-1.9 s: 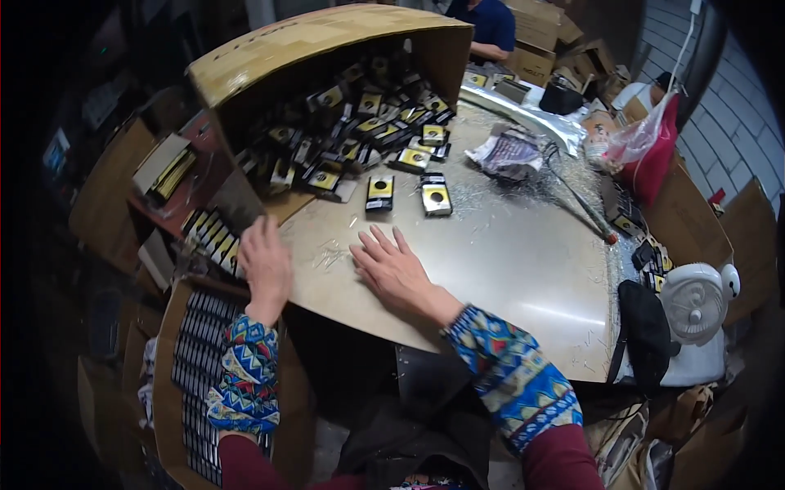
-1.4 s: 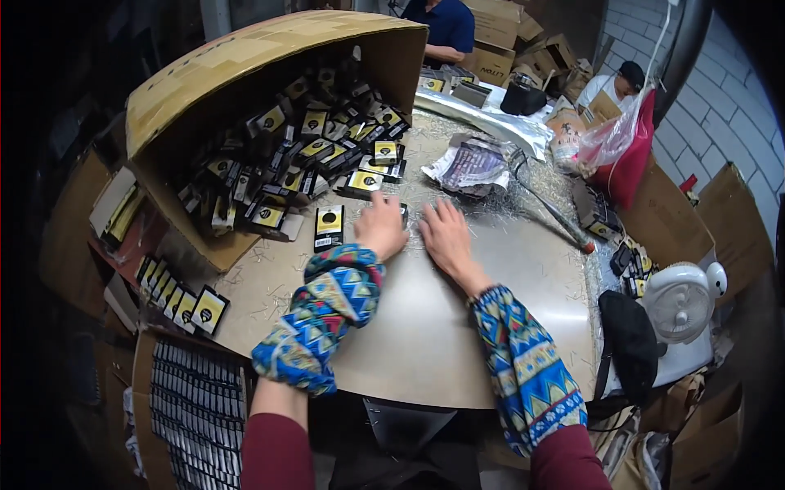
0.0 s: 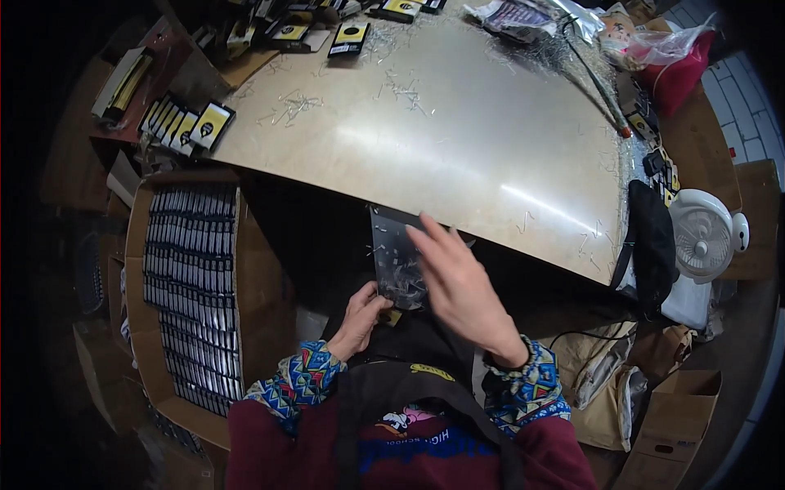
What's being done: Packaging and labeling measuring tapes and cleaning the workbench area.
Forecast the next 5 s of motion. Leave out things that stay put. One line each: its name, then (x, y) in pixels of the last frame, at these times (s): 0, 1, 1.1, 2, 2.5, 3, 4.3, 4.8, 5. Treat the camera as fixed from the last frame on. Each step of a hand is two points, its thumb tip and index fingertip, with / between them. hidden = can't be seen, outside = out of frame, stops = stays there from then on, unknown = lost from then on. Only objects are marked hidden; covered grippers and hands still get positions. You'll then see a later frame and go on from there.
small black and yellow box: (390, 315) (386, 289) (386, 288) (406, 272) (400, 272) (399, 270) (404, 269) (401, 265) (400, 263)
left hand: (388, 300)/(392, 289) (402, 303)/(377, 250) (404, 302)/(377, 250) (422, 290)/(388, 233) (423, 291)/(387, 224) (417, 283)/(387, 234) (424, 282)/(389, 224) (422, 275)/(393, 233) (417, 273)/(387, 229)
right hand: (428, 262)/(416, 228) (412, 290)/(414, 278) (410, 292)/(411, 276) (400, 271)/(404, 250) (416, 261)/(428, 231) (413, 276)/(415, 257) (412, 255)/(416, 247) (418, 267)/(414, 252) (413, 265)/(412, 246)

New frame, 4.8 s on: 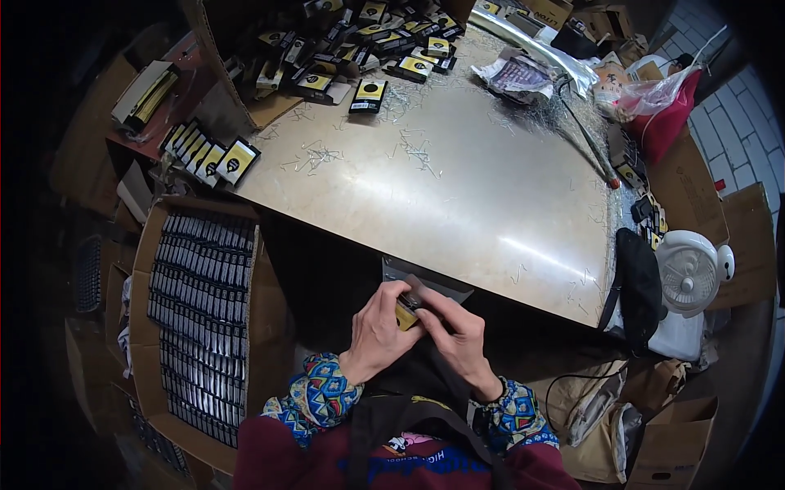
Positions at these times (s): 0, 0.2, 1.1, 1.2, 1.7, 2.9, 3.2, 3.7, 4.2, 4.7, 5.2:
small black and yellow box: (407, 310) (407, 308) (278, 175) (243, 163) (227, 161) stops
small black and yellow box: (368, 96) (368, 96) (368, 96) (368, 96) (364, 94) (332, 278) (371, 344) (396, 356) (396, 352) (378, 347) (398, 323)
bunch of metal pins: hidden hidden hidden hidden hidden (455, 199) (447, 216) (427, 239) (400, 337) (377, 346) (400, 316)
left hand: (425, 319)/(401, 281) (420, 318)/(396, 277) (301, 182)/(285, 168) (265, 166)/(244, 150) (346, 112)/(377, 96) (320, 253)/(332, 245) (373, 326)/(377, 317) (393, 339)/(396, 332) (406, 359)/(388, 330) (394, 359)/(375, 329) (414, 326)/(394, 280)
right hand: (422, 312)/(420, 298) (417, 310)/(417, 293) (441, 295)/(437, 279) (436, 300)/(430, 286) (446, 184)/(443, 168) (452, 201)/(446, 179) (452, 185)/(447, 167) (405, 265)/(406, 235) (423, 331)/(410, 316) (408, 349)/(397, 330) (422, 318)/(418, 304)

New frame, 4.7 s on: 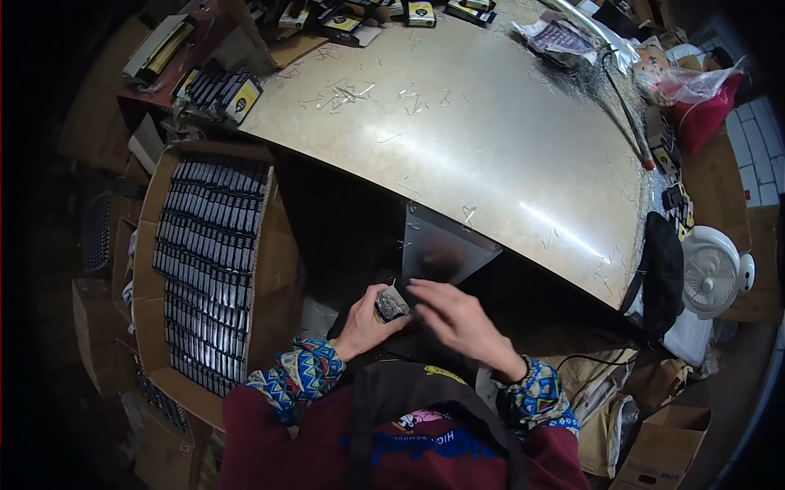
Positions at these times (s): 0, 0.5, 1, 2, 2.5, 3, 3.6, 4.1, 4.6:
small black and yellow box: (391, 305) (415, 280) (446, 254) (450, 256) (445, 254) (451, 242) (443, 249) (442, 248) (454, 252)
bunch of metal pins: (390, 304) (419, 273) (449, 235) hidden hidden hidden hidden hidden hidden
left hand: (407, 319)/(389, 285) (432, 285)/(416, 233) (446, 273)/(428, 213) (458, 272)/(444, 210) (450, 269)/(436, 220) (454, 263)/(441, 207) (449, 260)/(435, 211) (444, 258)/(432, 221) (458, 264)/(447, 218)
right hand: (424, 309)/(414, 288) (443, 276)/(440, 260) (481, 232)/(478, 221) (450, 268)/(461, 245) (468, 245)/(468, 226) (466, 247)/(472, 220) (452, 253)/(462, 217) (449, 248)/(450, 232) (473, 254)/(478, 239)

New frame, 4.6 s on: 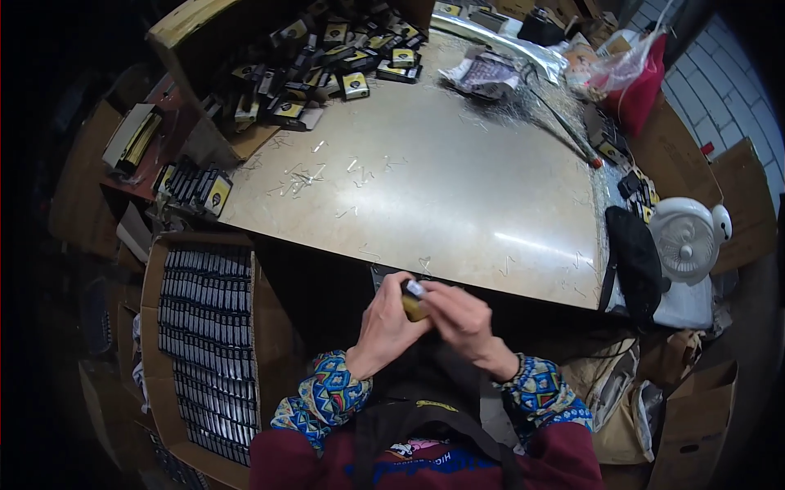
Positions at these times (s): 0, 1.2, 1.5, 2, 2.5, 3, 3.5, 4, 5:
small black and yellow box: (415, 301) hidden hidden (240, 183) stops
small black and yellow box: (288, 111) (296, 121) (312, 146) (350, 222) (370, 357) (394, 364) (392, 357) (384, 345) (390, 312)
bunch of metal pins: hidden hidden hidden (491, 184) (438, 209) (403, 323) (396, 334) (390, 343) (399, 295)
left hand: (427, 309)/(407, 272) (294, 146)/(295, 117) (303, 173)/(298, 143) (352, 209)/(352, 206) (370, 340)/(371, 333) (394, 347)/(393, 337) (402, 362)/(383, 335) (408, 349)/(376, 310) (414, 322)/(383, 276)
right hand: (437, 298)/(437, 284) (527, 128)/(539, 130) (530, 154)/(533, 146) (496, 170)/(500, 157) (425, 203)/(433, 180) (424, 303)/(418, 274) (403, 366)/(390, 351) (415, 332)/(412, 318) (421, 301)/(415, 286)

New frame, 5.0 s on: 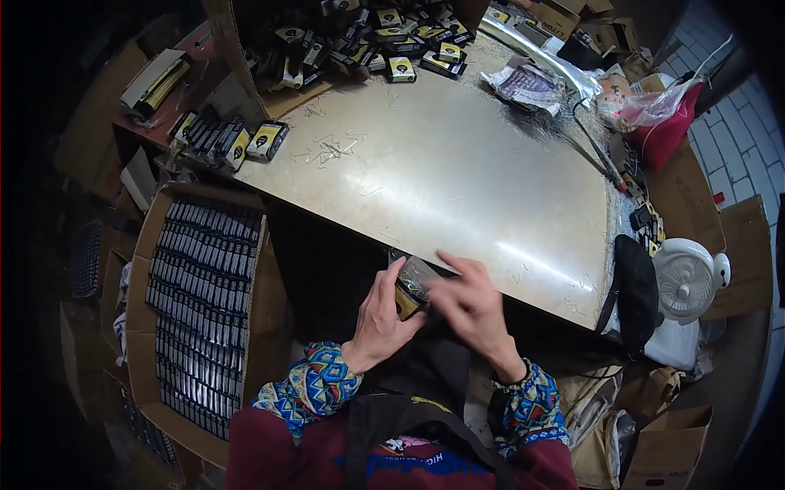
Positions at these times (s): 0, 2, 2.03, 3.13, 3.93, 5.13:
small black and yellow box: (408, 295) (427, 279) (425, 278) (426, 288) (420, 289) (471, 269)
left hand: (422, 312)/(402, 259) (438, 305)/(413, 250) (436, 305)/(413, 250) (438, 299)/(430, 256) (433, 299)/(416, 264) (277, 155)/(261, 142)
right hand: (437, 290)/(434, 274) (449, 274)/(458, 244) (452, 268)/(462, 240) (434, 295)/(438, 272) (432, 286)/(430, 271) (501, 245)/(498, 234)

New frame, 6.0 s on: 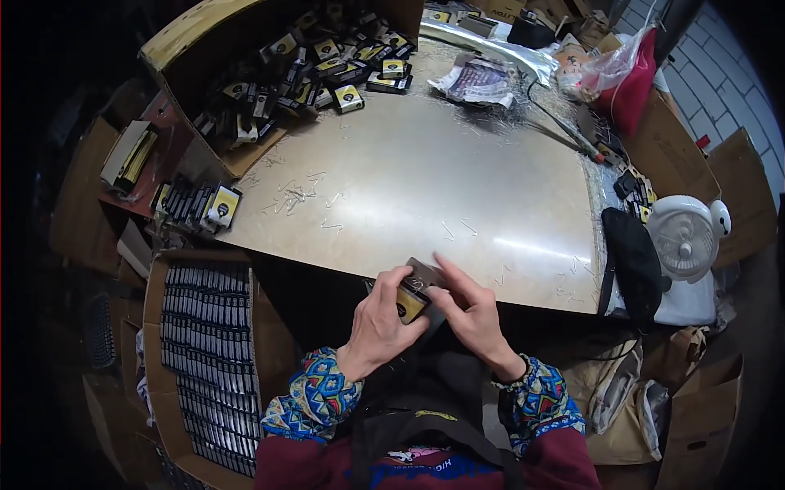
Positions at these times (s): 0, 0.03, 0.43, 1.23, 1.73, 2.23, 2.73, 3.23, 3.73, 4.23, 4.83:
small black and yellow box: (411, 300) (410, 299) (410, 303) (409, 302) (420, 289) (417, 285) (421, 290) (432, 284) (483, 222) (358, 227) (238, 201)
left hand: (426, 313)/(402, 262) (424, 313)/(399, 263) (423, 317)/(399, 278) (428, 311)/(404, 278) (444, 304)/(412, 246) (436, 298)/(407, 263) (434, 300)/(412, 267) (445, 295)/(420, 254) (422, 288)/(416, 269) (345, 242)/(336, 218) (219, 202)/(196, 197)
right hand: (429, 295)/(425, 276) (430, 294)/(424, 277) (421, 297)/(418, 285) (424, 311)/(417, 294) (448, 274)/(437, 269) (429, 302)/(430, 282) (441, 296)/(435, 279) (461, 281)/(459, 264) (494, 246)/(487, 227) (446, 300)/(429, 290) (372, 273)/(361, 242)

